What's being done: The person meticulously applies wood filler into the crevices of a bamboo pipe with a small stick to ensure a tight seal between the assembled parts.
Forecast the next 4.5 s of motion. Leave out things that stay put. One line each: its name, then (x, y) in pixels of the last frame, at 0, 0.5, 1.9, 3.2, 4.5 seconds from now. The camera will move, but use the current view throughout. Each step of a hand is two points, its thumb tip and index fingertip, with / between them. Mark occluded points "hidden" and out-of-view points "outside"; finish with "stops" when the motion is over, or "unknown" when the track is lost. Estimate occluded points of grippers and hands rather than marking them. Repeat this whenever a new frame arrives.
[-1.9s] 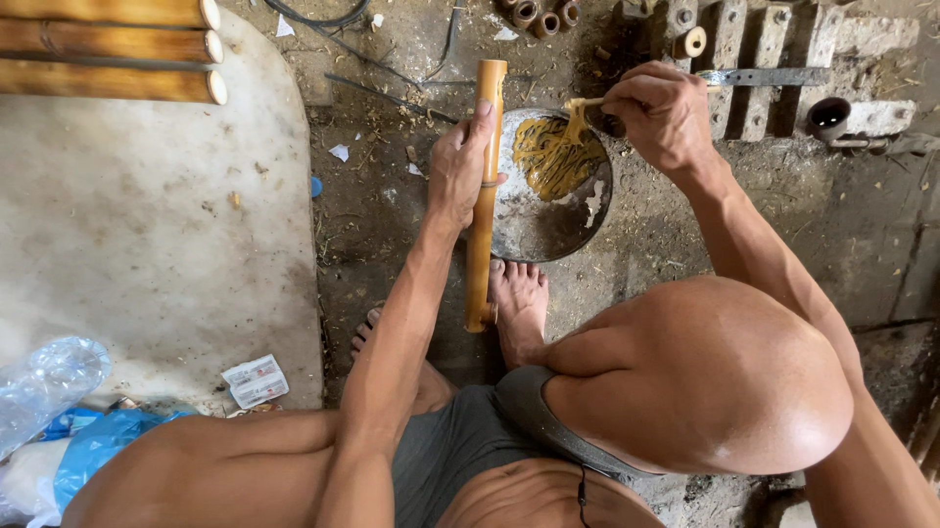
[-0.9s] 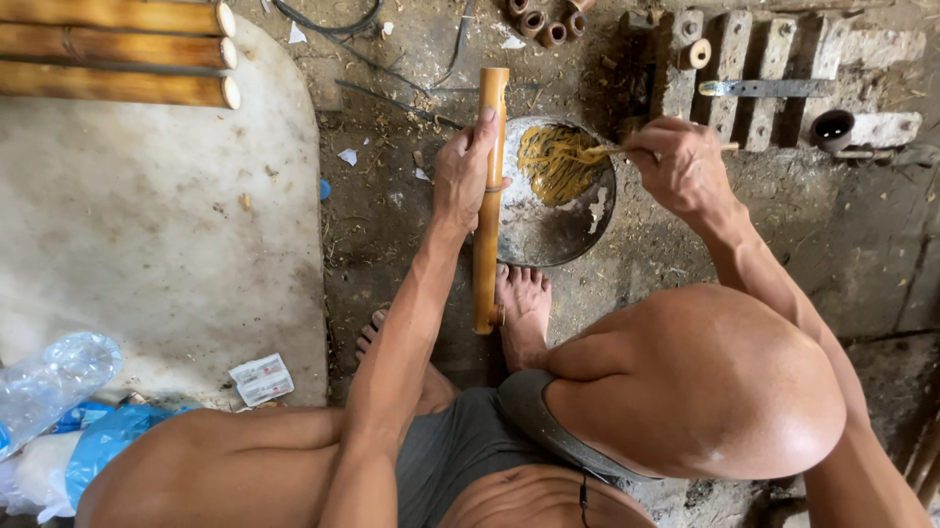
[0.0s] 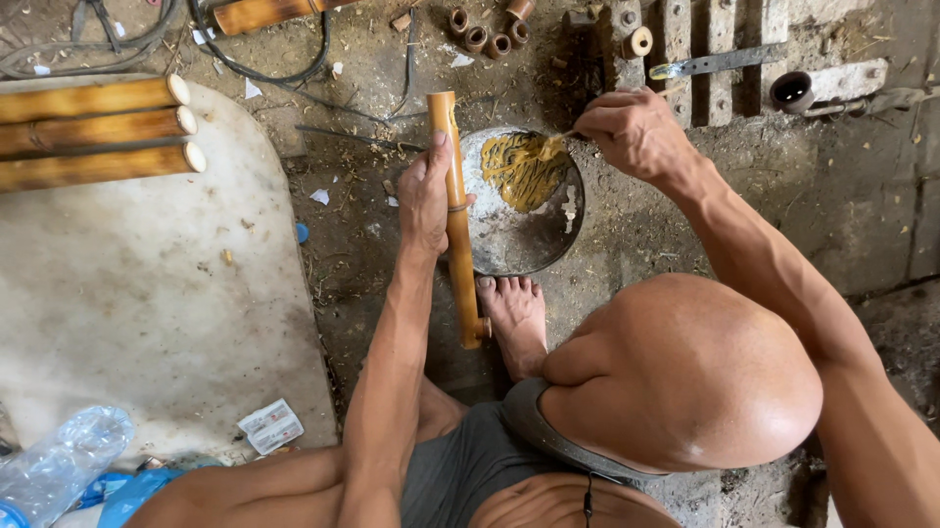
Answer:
golden bamboo pipe: (457, 220) (456, 220) (465, 250) (462, 262) (456, 257)
thin wooden stick: (595, 125) (592, 102) (574, 57) (567, 65) (549, 78)
left hand: (441, 137)/(461, 157) (442, 139)/(459, 166) (436, 120)/(498, 157) (432, 128)/(488, 178) (414, 120)/(475, 163)
right hand: (592, 116)/(577, 132) (569, 107)/(563, 112) (528, 66)/(518, 71) (536, 59)/(537, 88) (525, 70)/(501, 91)

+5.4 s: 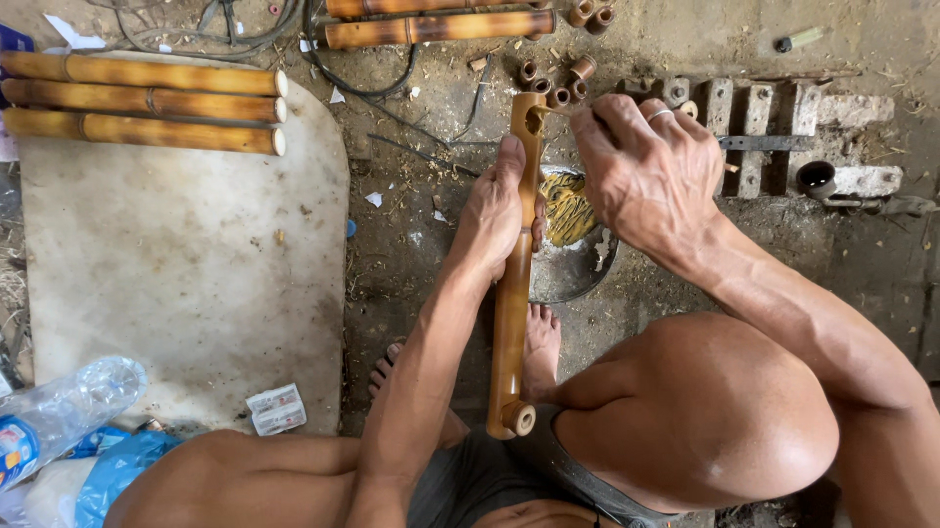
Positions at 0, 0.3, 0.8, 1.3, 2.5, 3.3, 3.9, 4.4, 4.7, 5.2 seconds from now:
thin wooden stick: (632, 138) (618, 140) (621, 124) (591, 124) (608, 168) (600, 230) (595, 243) stops
short bamboo socket piece: (687, 111) (687, 111) (687, 111) (687, 111) (687, 111) (687, 111) (689, 109) (578, 129) (579, 123) (573, 121)
left hand: (506, 144)/(527, 201) (504, 140)/(539, 189) (499, 140)/(536, 194) (503, 138)/(549, 186) (493, 134)/(538, 174) (513, 150)/(537, 189) (523, 156)/(551, 188) (533, 153)/(554, 188) (538, 154)/(553, 187) (538, 153)/(553, 171)
right hand: (593, 116)/(594, 114) (598, 118)/(596, 121) (609, 112)/(580, 131) (599, 134)/(586, 147) (625, 184)/(602, 191) (586, 252)/(583, 252) (687, 117)/(675, 101) (585, 150)/(583, 121) (576, 146)/(581, 109) (575, 143)/(588, 112)

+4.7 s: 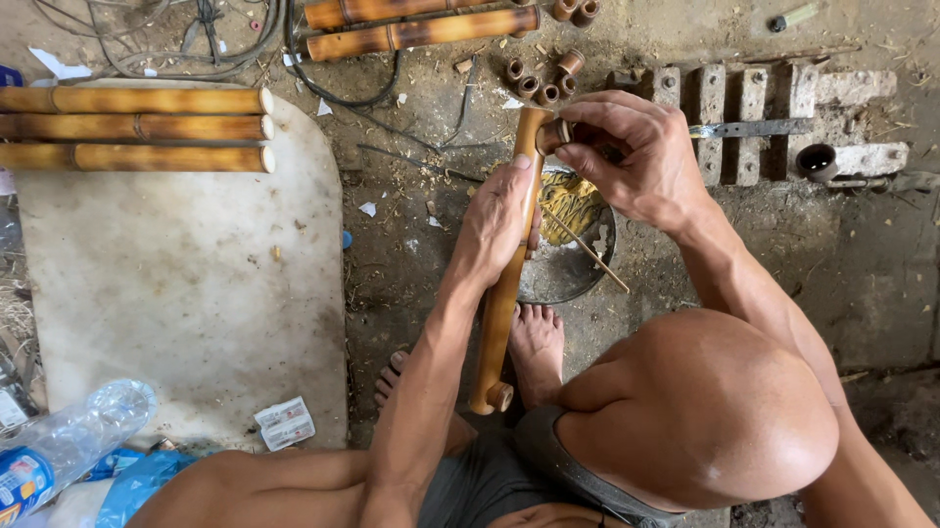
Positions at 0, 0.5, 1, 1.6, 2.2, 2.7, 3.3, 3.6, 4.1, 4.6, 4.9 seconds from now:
golden bamboo pipe: (508, 263) (508, 261) (533, 206) (540, 203) (595, 145) (593, 128) (585, 144) (592, 142) (596, 136) (592, 140) (589, 143)
short bamboo socket piece: (554, 135) (546, 134) (579, 167) (585, 174) (639, 213) (637, 165) (628, 195) (644, 190) (643, 180) (637, 182) (633, 184)
left hand: (522, 160)/(541, 191) (521, 160)/(540, 175) (587, 208)/(554, 208) (589, 202)/(560, 160) (585, 111)/(601, 138) (578, 102)/(605, 98) (579, 128)/(595, 139) (580, 128)/(605, 133) (579, 123)/(619, 129) (570, 127)/(609, 121) (570, 130)/(602, 98)
right hand: (558, 152)/(562, 112) (557, 149)/(569, 116) (598, 190)/(598, 112) (597, 179)/(568, 118) outside/(556, 46) (587, 20)/(551, 60) (572, 32)/(557, 56) (587, 29)/(568, 35) (589, 30)/(566, 50) (602, 117)/(605, 52) (587, 112)/(584, 48)

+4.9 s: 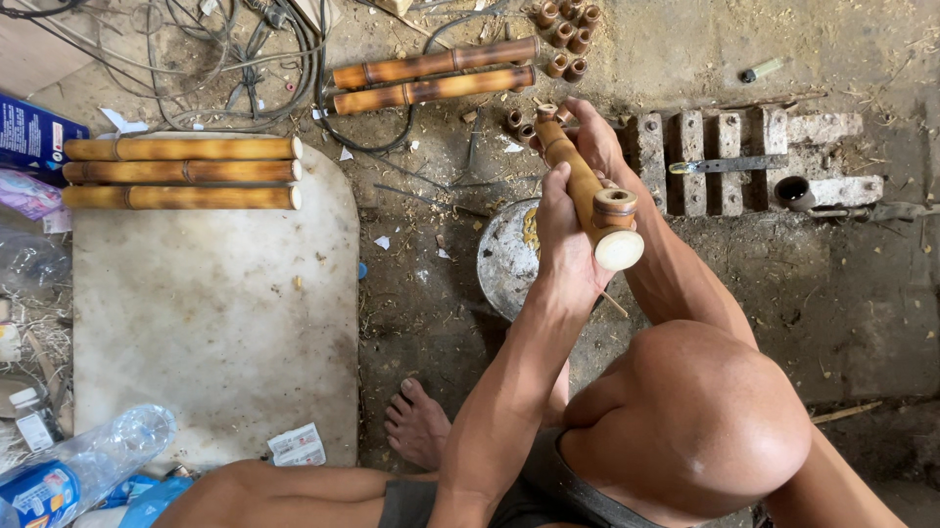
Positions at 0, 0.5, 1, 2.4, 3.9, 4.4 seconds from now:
golden bamboo pipe: (579, 179) (582, 198) (552, 169) (532, 193) (570, 225) (592, 189)
short bamboo socket piece: (614, 208) (610, 312) (597, 129) (573, 160) (599, 322) (638, 222)
left hand: (561, 168)/(588, 142) (582, 197)/(598, 233) (593, 156)/(554, 149) (578, 163)/(554, 184) (546, 166)/(580, 185) (558, 149)/(589, 143)
right hand: (574, 153)/(569, 102) (604, 57)/(574, 65) (605, 123)/(558, 92) (590, 142)/(531, 124) (598, 82)/(543, 118) (585, 121)/(567, 116)

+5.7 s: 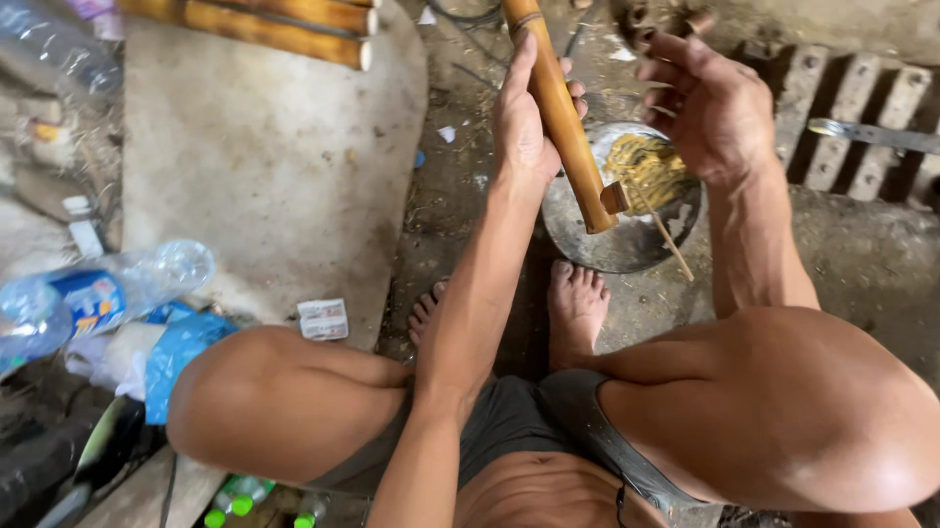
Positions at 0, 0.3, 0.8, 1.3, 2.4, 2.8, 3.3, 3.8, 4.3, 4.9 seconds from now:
golden bamboo pipe: (555, 106) (371, 91) (242, 88) (227, 67) (226, 61) (221, 60) (219, 59) (222, 65) (225, 74) (194, 75)
short bamboo socket piece: (615, 197) (496, 152) hidden hidden hidden hidden hidden hidden hidden hidden
left hand: (529, 37)/(553, 54) (349, 79)/(379, 81) (231, 73)/(216, 84) (219, 52)/(210, 76) (241, 52)/(245, 61) (240, 51)/(246, 56) (277, 65)/(279, 66) (220, 51)/(262, 73) (199, 47)/(223, 58) (187, 55)/(214, 70)
right hand: (685, 44)/(653, 46) (674, 112)/(660, 105) (653, 186)/(648, 176) (629, 187)/(622, 178) (624, 186)/(616, 175) (621, 185)/(614, 175) (616, 186)/(609, 175) (596, 181)/(592, 169) (351, 77)/(385, 111) (234, 57)/(260, 83)

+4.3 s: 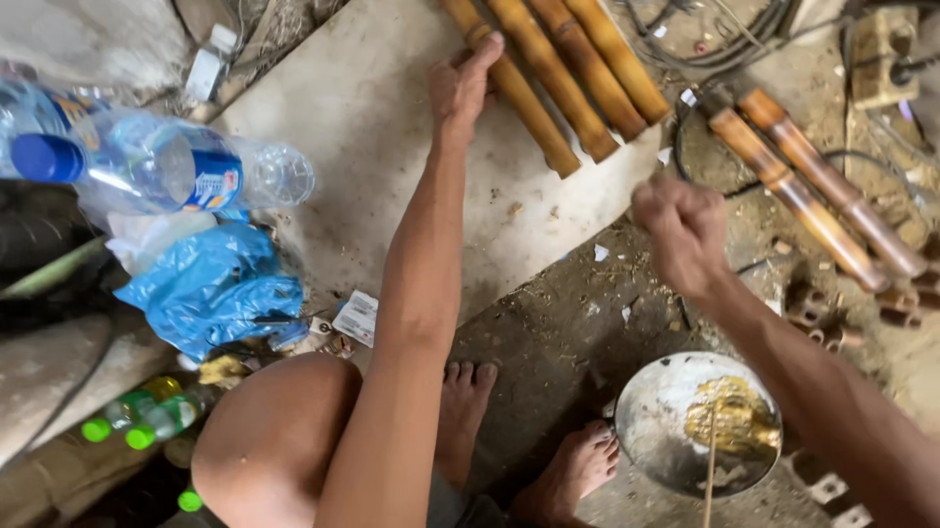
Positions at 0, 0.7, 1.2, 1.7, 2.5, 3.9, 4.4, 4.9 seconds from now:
golden bamboo pipe: (508, 79) (494, 73) (513, 72) (436, 98) (243, 171) (586, 42) stops
dark scorched bamboo pipe: (796, 198) (796, 198) (796, 198) (796, 198) (796, 198) (757, 195) (733, 220) (734, 208)
left hand: (500, 35)/(500, 47) (480, 32)/(487, 56) (500, 34)/(512, 57) (436, 99)/(440, 116) (211, 145)/(225, 154) (686, 260)/(660, 242) (718, 242)/(708, 260) (727, 219)/(730, 228)
right hand: (656, 193)/(655, 238) (531, 71)/(535, 109) outside/(530, 25) unknown

